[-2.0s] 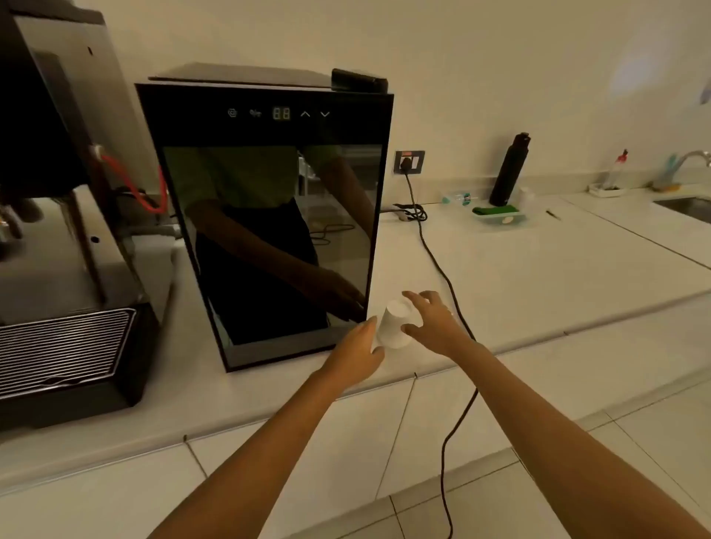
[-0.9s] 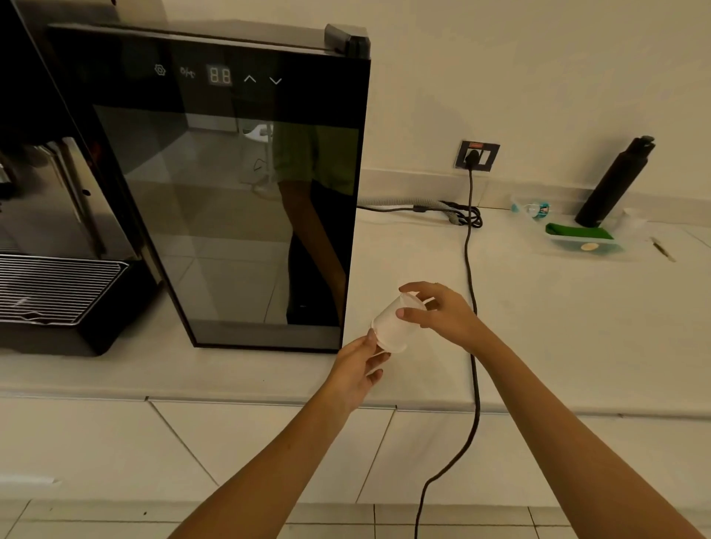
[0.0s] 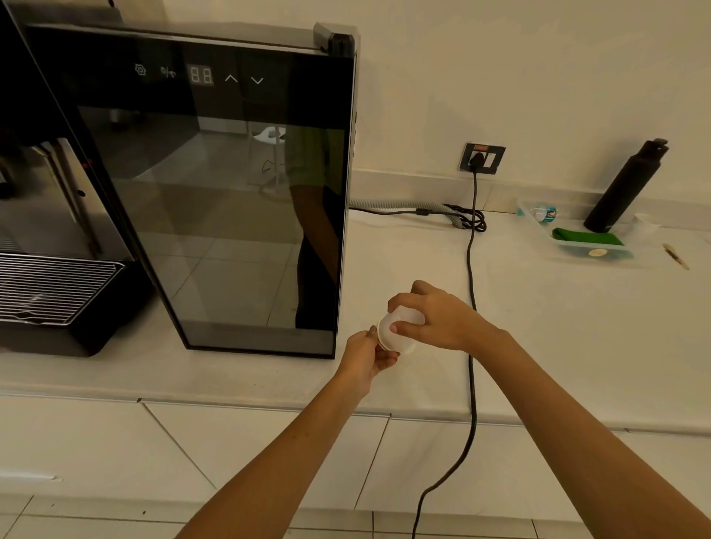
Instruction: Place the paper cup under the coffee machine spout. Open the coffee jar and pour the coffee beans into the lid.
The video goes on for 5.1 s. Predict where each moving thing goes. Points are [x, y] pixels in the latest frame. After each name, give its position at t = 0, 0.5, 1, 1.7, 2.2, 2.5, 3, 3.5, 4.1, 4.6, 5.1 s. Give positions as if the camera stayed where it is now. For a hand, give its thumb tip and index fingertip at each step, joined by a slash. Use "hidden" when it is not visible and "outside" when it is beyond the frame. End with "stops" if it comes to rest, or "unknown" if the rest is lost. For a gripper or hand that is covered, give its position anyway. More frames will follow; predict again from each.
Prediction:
white paper cup: [401, 328] [394, 317] [415, 281] [406, 305] [401, 239] [219, 286] outside outside outside outside hidden
white paper cup: hidden hidden [390, 331] [395, 347] [394, 354] hidden hidden hidden hidden hidden hidden
left hand: [375, 328]/[389, 335] [373, 324]/[383, 328] [373, 343]/[374, 334] [400, 362]/[375, 338] [373, 314]/[354, 291] [241, 324]/[194, 267] outside outside outside outside outside
right hand: [393, 327]/[388, 308] [402, 312]/[412, 312] [439, 279]/[433, 288] [426, 306]/[421, 316] [433, 250]/[413, 251] [268, 284]/[240, 280] outside outside outside/[21, 236] outside outside

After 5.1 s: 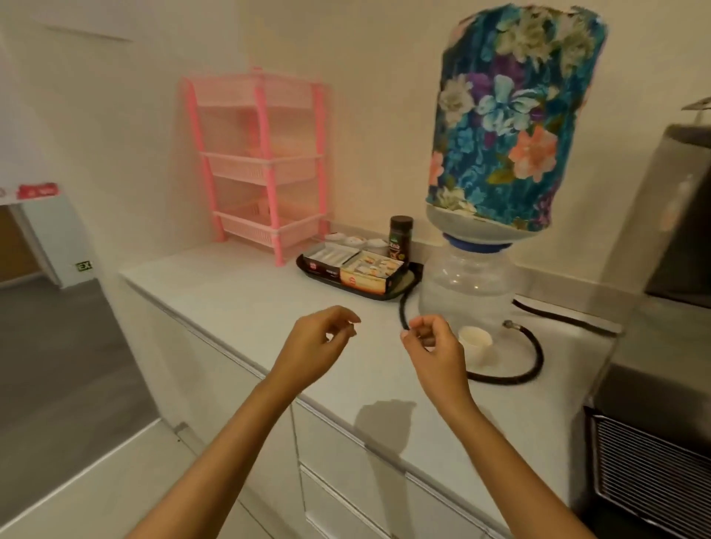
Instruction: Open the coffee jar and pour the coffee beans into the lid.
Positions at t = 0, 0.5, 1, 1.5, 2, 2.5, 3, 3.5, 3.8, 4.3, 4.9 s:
glass coffee jar: [399, 243] [399, 243] [399, 243] [399, 243] [396, 243] [387, 214] [365, 232] [354, 251] [356, 253] [394, 293] [419, 318]
dark round jar lid: [401, 222] [401, 222] [401, 222] [401, 222] [403, 221] [395, 181] [376, 194] [360, 209] [366, 212] [399, 242] [395, 246]
left hand: [344, 324]/[358, 319] [326, 237]/[334, 236] [359, 211]/[366, 209] [397, 220]/[398, 204] [403, 229]/[412, 208] [397, 186]/[410, 167] [380, 196]/[388, 183] [354, 217]/[378, 177] [373, 218]/[395, 184] [402, 247]/[433, 205] [404, 217]/[417, 225]
right hand: [400, 328]/[405, 323] [372, 244]/[375, 239] [388, 219]/[402, 215] [390, 235]/[417, 229] [385, 235]/[404, 227] [378, 204]/[395, 188] [353, 217]/[378, 203] [344, 233]/[369, 220] [350, 242]/[375, 225] [379, 278]/[407, 254] [398, 306]/[437, 282]

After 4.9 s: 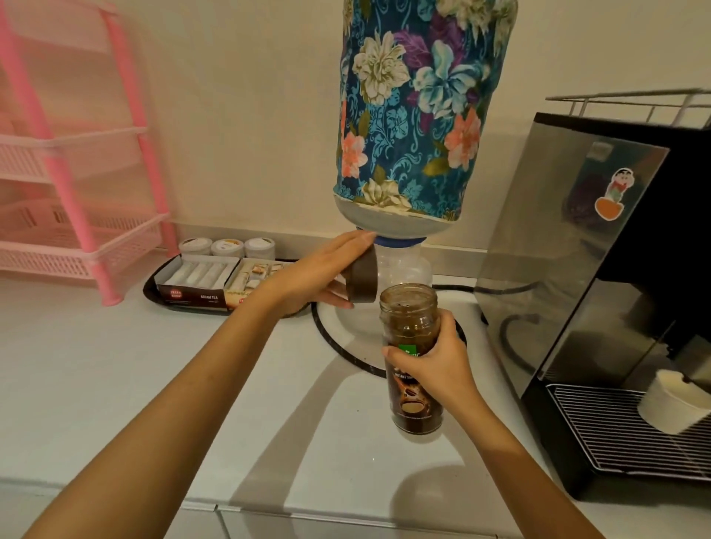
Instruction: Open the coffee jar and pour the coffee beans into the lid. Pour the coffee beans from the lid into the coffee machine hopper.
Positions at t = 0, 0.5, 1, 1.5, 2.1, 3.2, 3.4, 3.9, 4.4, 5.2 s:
glass coffee jar: [412, 360] [424, 347] [437, 329] [442, 326] [433, 330] [375, 363] [376, 363] [379, 346] stops
dark round jar lid: [361, 273] [350, 321] [351, 340] [351, 343] [346, 343] [306, 393] [309, 398] [314, 319] [539, 126] outside
left hand: [374, 234]/[378, 239] [351, 332]/[339, 303] [367, 365]/[350, 314] [365, 370]/[348, 321] [358, 368]/[342, 321] [325, 415]/[301, 375] [328, 416]/[303, 380] [334, 328]/[305, 294] [602, 112]/[516, 107] outside
right hand: [381, 351]/[417, 308] [389, 348]/[423, 297] [402, 357]/[412, 288] [408, 358]/[404, 292] [398, 357]/[403, 291] [347, 356]/[392, 326] [347, 358]/[394, 327] [368, 348]/[434, 300] outside outside

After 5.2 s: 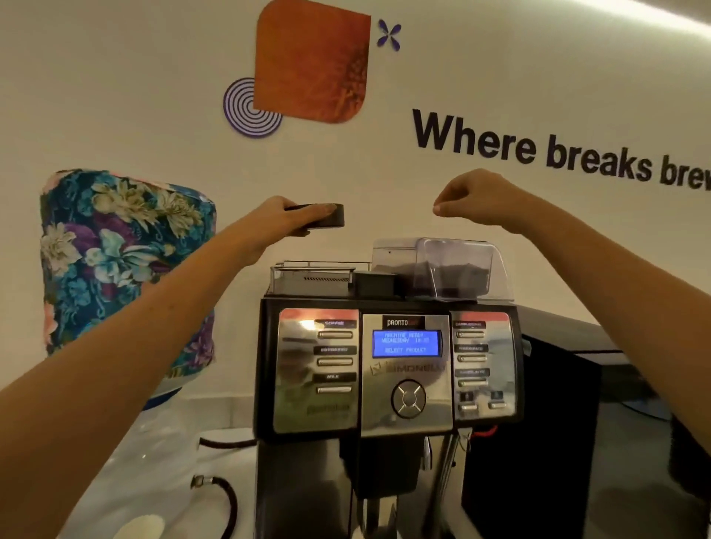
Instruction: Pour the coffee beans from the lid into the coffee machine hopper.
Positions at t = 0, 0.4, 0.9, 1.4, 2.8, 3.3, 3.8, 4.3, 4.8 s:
dark round jar lid: [317, 216] [336, 220] [346, 217] [357, 216] [390, 213] [352, 236] stops
clear plastic hopper lid: [435, 242] [435, 242] [439, 243] [443, 224] [454, 223] [443, 237] [449, 239] [449, 241] [447, 234]
left hand: [331, 208]/[318, 222] [349, 213]/[334, 229] [362, 209]/[342, 224] [377, 209]/[349, 223] [393, 237]/[395, 187] [369, 229]/[345, 239] [363, 231]/[342, 243] [363, 232]/[334, 232] [364, 232]/[336, 230]
right hand: [432, 209]/[434, 208] [420, 238]/[413, 240] [425, 243]/[412, 245] [428, 215]/[417, 216] [443, 216]/[434, 213] [423, 235]/[411, 236] [428, 245]/[415, 246] [427, 246]/[414, 248] [423, 239]/[409, 238]

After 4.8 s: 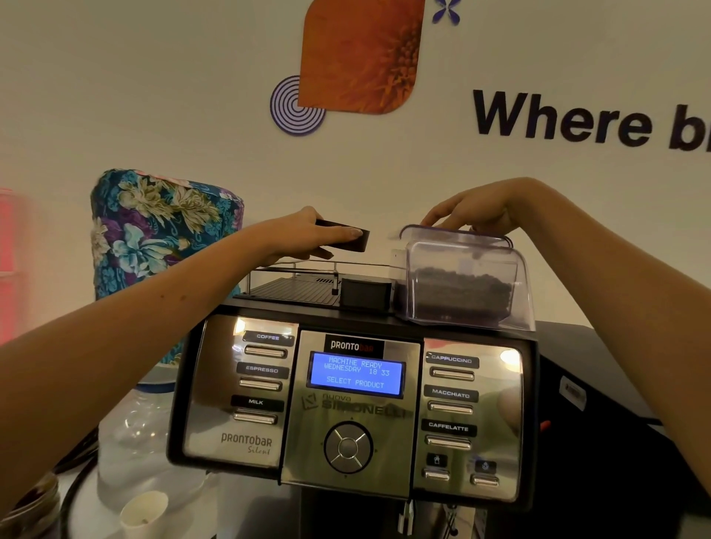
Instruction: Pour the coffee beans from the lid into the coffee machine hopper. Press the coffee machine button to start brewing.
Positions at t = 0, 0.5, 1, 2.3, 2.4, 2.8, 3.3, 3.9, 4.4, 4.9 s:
dark round jar lid: [343, 236] [344, 236] [341, 240] [149, 209] [62, 238] outside outside outside outside outside
left hand: [356, 230]/[334, 228] [358, 231]/[335, 229] [355, 233]/[340, 246] [143, 218]/[168, 215] [60, 243]/[98, 240] outside outside outside outside/[102, 504] [209, 420]/[205, 347]
right hand: [436, 240]/[421, 239] [441, 246]/[427, 246] [443, 251]/[427, 251] [85, 229]/[162, 185] outside/[84, 219] outside outside outside outside/[57, 537] [234, 473]/[285, 381]

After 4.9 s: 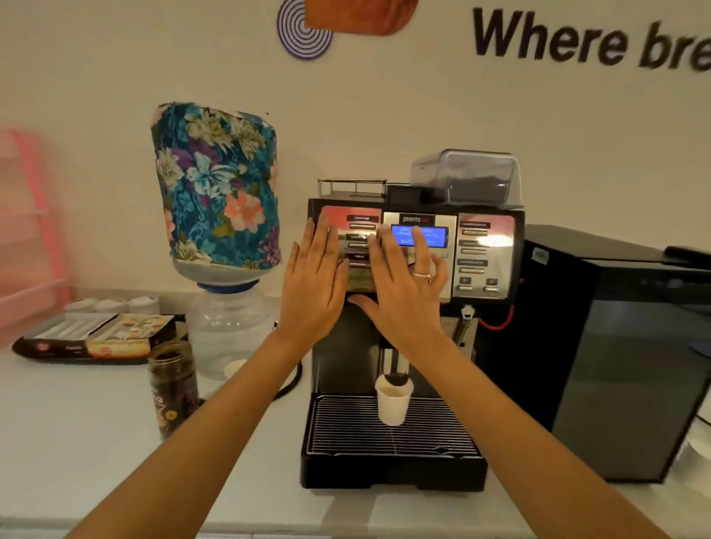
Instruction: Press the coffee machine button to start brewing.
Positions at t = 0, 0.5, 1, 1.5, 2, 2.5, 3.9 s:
left hand: [343, 261]/[328, 223] [349, 274]/[329, 231] [343, 286]/[325, 243] [313, 422]/[293, 381] [318, 515]/[298, 474] [308, 524]/[308, 484] [350, 526]/[344, 483]
right hand: [354, 292]/[380, 240] [355, 291]/[371, 244] [357, 295]/[372, 248] [377, 450]/[375, 421] [395, 534]/[410, 499] [415, 531]/[412, 495] [443, 527]/[442, 488]

